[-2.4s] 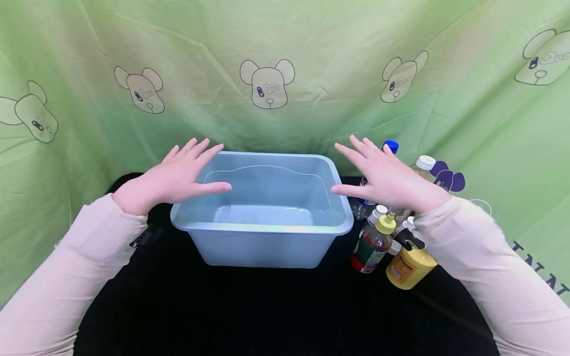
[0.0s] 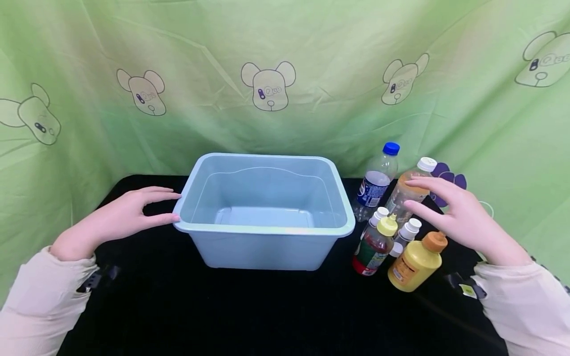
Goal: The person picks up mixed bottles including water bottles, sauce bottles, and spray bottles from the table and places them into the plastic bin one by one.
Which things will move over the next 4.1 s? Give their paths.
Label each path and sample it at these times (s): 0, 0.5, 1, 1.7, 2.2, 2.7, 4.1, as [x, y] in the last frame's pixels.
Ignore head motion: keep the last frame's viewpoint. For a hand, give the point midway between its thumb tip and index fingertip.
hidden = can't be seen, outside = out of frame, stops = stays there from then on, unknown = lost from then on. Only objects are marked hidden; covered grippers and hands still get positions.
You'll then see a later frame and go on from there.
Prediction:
right hand: [420, 195] [435, 202] [444, 207] [447, 220] [449, 230] [442, 240] [444, 235]

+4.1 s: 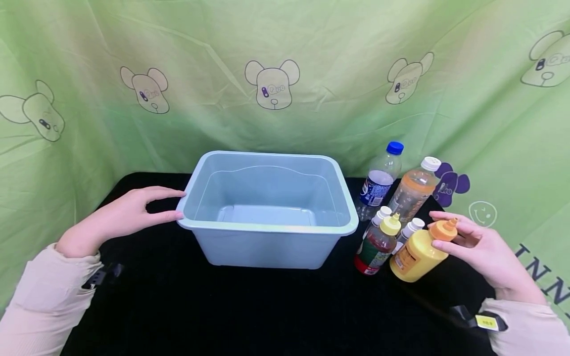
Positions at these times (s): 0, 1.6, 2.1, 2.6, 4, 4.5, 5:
yellow squeeze bottle with orange cap: [420, 254] [437, 230] [443, 223] [448, 217] [449, 197] [442, 191] [436, 187]
right hand: [447, 235] [467, 202] [474, 193] [482, 184] [483, 160] [478, 154] [470, 150]

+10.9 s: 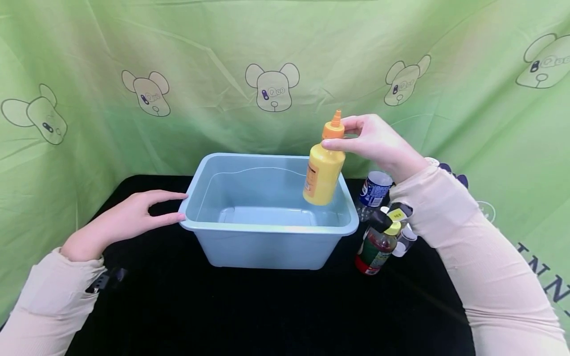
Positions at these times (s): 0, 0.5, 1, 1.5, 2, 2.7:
yellow squeeze bottle with orange cap: hidden [317, 172] [310, 173] [302, 175] [295, 176] hidden

